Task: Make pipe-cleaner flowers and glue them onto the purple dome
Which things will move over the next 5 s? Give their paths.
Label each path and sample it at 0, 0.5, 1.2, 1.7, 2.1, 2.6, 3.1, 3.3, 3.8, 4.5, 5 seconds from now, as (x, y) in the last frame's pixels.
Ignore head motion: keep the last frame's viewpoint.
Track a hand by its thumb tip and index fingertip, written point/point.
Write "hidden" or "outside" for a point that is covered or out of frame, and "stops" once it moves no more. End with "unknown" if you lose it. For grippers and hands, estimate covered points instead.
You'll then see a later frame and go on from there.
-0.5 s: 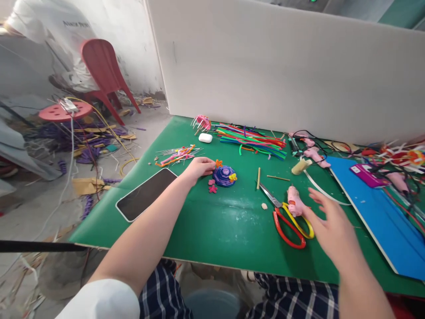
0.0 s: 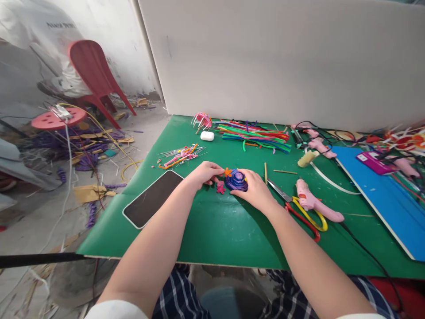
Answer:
pink hot glue gun: (312, 200) (312, 200) (312, 200) (312, 200) (312, 200) (312, 200) (310, 198) (318, 197) (336, 175) (282, 173) (268, 170)
small pale pink bead: (276, 201) (276, 201) (276, 201) (276, 201) (276, 201) (276, 201) hidden hidden hidden (225, 172) (222, 174)
left hand: (227, 172)/(224, 173) (230, 174)/(227, 178) (228, 174)/(228, 175) (223, 188)/(230, 169) (225, 195)/(231, 167) (229, 180)/(236, 167) (283, 208)/(277, 205) (279, 205)/(275, 205) (273, 211)/(273, 211) (230, 175)/(226, 171) (227, 175)/(223, 171)
right hand: (232, 193)/(237, 172) (234, 192)/(237, 170) (233, 193)/(235, 171) (233, 193)/(236, 171) (234, 194)/(237, 171) (303, 184)/(301, 174) (311, 206)/(312, 200) (319, 206)/(319, 199) (332, 188)/(329, 178) (285, 176)/(274, 186) (267, 175)/(268, 187)

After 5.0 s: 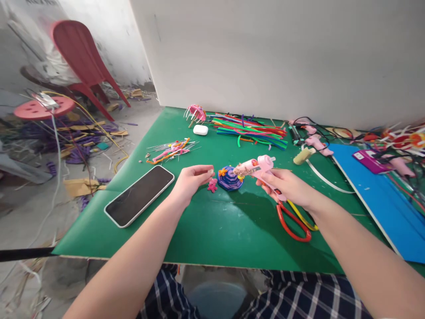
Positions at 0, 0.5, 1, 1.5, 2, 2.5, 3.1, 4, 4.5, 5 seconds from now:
pink hot glue gun: (260, 168) (262, 168) (260, 168) (260, 170) (259, 170) (259, 170) (259, 170) (259, 173) (257, 176) (291, 191)
left hand: (216, 172)/(214, 168) (219, 175)/(217, 170) (221, 177)/(220, 173) stops
right hand: (259, 173)/(259, 186) (262, 175)/(264, 187) (260, 175)/(263, 187) (259, 177)/(263, 188) (257, 177)/(264, 190) (259, 176)/(264, 189) (258, 175)/(263, 189) (258, 181)/(261, 192) (256, 185)/(258, 196) unknown

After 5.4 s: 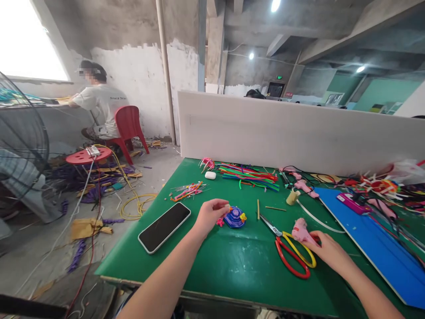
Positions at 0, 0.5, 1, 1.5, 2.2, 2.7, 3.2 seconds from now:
small pale pink bead: (228, 206) (239, 214) (237, 212) stops
left hand: (232, 208)/(229, 205) (234, 219)/(242, 218) (230, 212)/(234, 209) (227, 214)/(229, 213) (230, 219)/(231, 219) (227, 223)/(236, 223) (227, 223)/(236, 223)
right hand: (304, 240)/(309, 239) (253, 210)/(248, 211) (243, 202)/(242, 205) (237, 208)/(237, 211) stops

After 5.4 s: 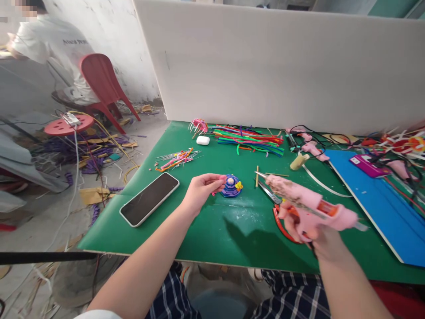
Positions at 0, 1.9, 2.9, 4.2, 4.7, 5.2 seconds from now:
pink hot glue gun: (311, 206) (286, 228) (278, 213) (280, 200) stops
light pink pipe-cleaner flower: (222, 180) (236, 194) (238, 195) (229, 188) stops
left hand: (226, 179)/(226, 179) (229, 195)/(234, 193) (235, 195)/(238, 196) (235, 189)/(226, 195) (233, 188)/(225, 194) (226, 187)/(222, 191)
right hand: (318, 234)/(284, 208) (278, 241)/(272, 235) (275, 223)/(264, 221) (271, 209)/(272, 205) (276, 206)/(284, 200) (276, 207)/(282, 201)

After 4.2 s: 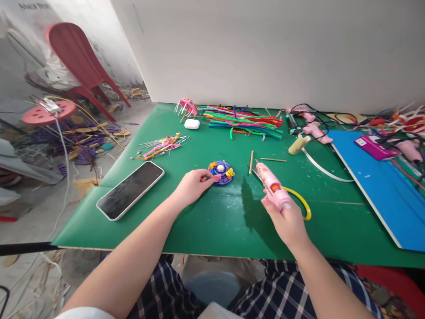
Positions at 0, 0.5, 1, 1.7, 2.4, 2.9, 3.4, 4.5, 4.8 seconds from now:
left hand: (222, 178)/(214, 184) (221, 177)/(213, 184) (214, 176)/(210, 180) (218, 178)/(218, 178) (215, 177)/(218, 177) (229, 199)/(228, 187) (227, 197)/(228, 186) (226, 196)/(225, 179) (225, 196)/(226, 180)
right hand: (263, 199)/(264, 195) (269, 195)/(278, 188) (269, 196)/(276, 189) (266, 195)/(274, 190) (265, 196)/(272, 191) stops

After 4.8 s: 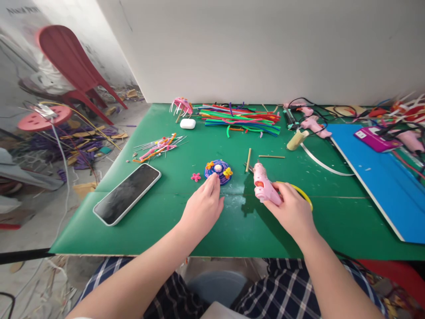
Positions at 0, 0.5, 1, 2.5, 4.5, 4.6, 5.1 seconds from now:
pink hot glue gun: (264, 185) (269, 183) (290, 178) (289, 177) (346, 165) stops
purple pipe-cleaner dome: (218, 172) (222, 171) (230, 174) hidden (223, 174) stops
left hand: (223, 197)/(223, 179) (229, 180)/(219, 157) (233, 187)/(237, 153) (239, 183)/(235, 184) unknown
right hand: (263, 196)/(269, 190) (268, 194)/(273, 188) (288, 189)/(290, 185) (286, 186)/(288, 183) (330, 175)/(327, 176) (330, 175)/(327, 176) (330, 175)/(329, 179)

